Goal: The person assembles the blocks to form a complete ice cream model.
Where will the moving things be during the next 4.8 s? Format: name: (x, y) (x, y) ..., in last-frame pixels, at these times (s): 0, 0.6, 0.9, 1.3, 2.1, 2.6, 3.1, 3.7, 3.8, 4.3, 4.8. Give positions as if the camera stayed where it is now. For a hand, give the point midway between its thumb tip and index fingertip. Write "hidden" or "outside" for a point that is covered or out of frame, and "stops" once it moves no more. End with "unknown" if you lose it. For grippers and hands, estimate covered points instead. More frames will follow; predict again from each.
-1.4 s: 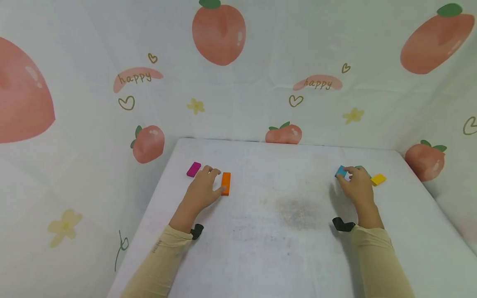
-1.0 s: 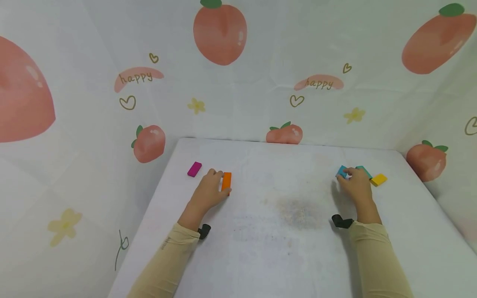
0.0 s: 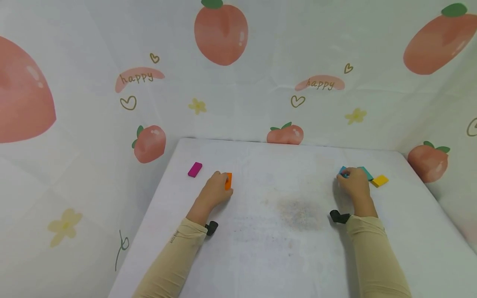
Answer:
long orange block: (228, 183) (228, 183) (229, 184) (230, 185) (237, 188) (243, 192) (249, 194) (255, 197) (256, 198) (258, 200) (259, 201)
blue block: (343, 172) (343, 172) (342, 172) (342, 171) (340, 170) (337, 171) (333, 170) (325, 170) (323, 171) (318, 171) (313, 171)
left hand: (227, 187) (227, 188) (227, 189) (229, 191) (236, 196) (242, 199) (248, 203) (254, 208) (255, 209) (257, 211) (259, 213)
right hand: (341, 176) (340, 175) (340, 175) (340, 175) (340, 176) (338, 176) (333, 175) (326, 175) (326, 175) (321, 175) (315, 175)

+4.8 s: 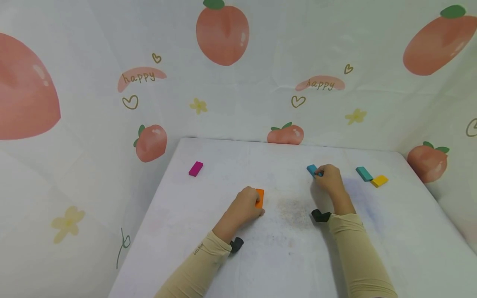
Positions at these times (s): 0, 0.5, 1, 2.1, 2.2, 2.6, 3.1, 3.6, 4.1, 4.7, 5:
blue block: (313, 171) (300, 172) (290, 174) (272, 177) (270, 177) (266, 178) (261, 180) (259, 183) stops
right hand: (315, 174) (303, 177) (293, 179) (275, 182) (274, 182) (269, 183) (266, 184) (263, 186) stops

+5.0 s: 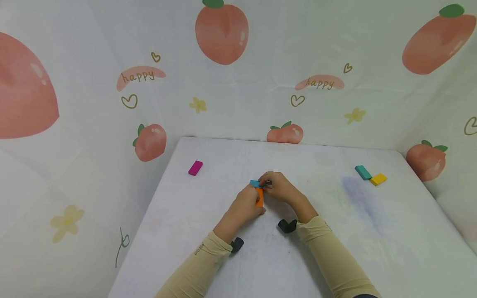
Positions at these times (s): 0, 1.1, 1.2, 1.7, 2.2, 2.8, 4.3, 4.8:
left hand: (259, 211) (255, 194) (252, 189) (251, 187) stops
right hand: (260, 188) (260, 188) (260, 188) (260, 189) (260, 189) (277, 175) (375, 180) (374, 183)

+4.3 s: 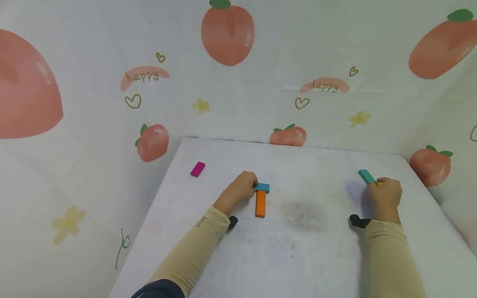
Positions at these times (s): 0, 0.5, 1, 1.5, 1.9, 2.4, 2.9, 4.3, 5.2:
yellow block: (380, 183) (379, 182) (378, 182) (376, 184) (371, 186) (359, 186) (346, 183) (297, 170) (267, 174)
right hand: (379, 184) (378, 187) (378, 190) (376, 192) (371, 194) (360, 193) (347, 189) (296, 175) (269, 180)

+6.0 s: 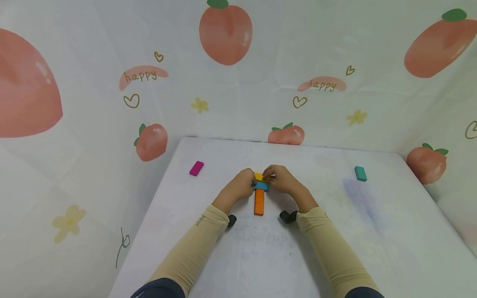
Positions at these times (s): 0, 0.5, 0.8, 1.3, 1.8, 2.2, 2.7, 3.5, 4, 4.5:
teal block: (361, 173) (361, 173) (361, 173) (361, 173) (361, 173) (359, 172) (358, 171) (343, 168) (323, 165) (301, 163)
right hand: (263, 181) (264, 182) (264, 182) (276, 174) (337, 167) (365, 174) (362, 176) (346, 173) (325, 169) (304, 166)

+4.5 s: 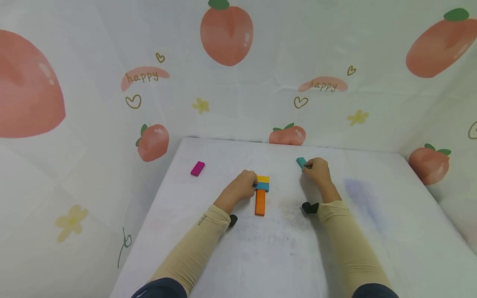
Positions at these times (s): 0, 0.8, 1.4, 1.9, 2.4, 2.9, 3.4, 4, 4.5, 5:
teal block: (302, 163) (277, 165) (266, 167) (262, 170) stops
left hand: (254, 187) (253, 188) (253, 188) (253, 188) (253, 187) (253, 189) (253, 189) (253, 188) (253, 187) (208, 169)
right hand: (305, 167) (280, 168) (268, 171) (266, 174) (266, 175) (266, 175) (265, 175) (264, 183) stops

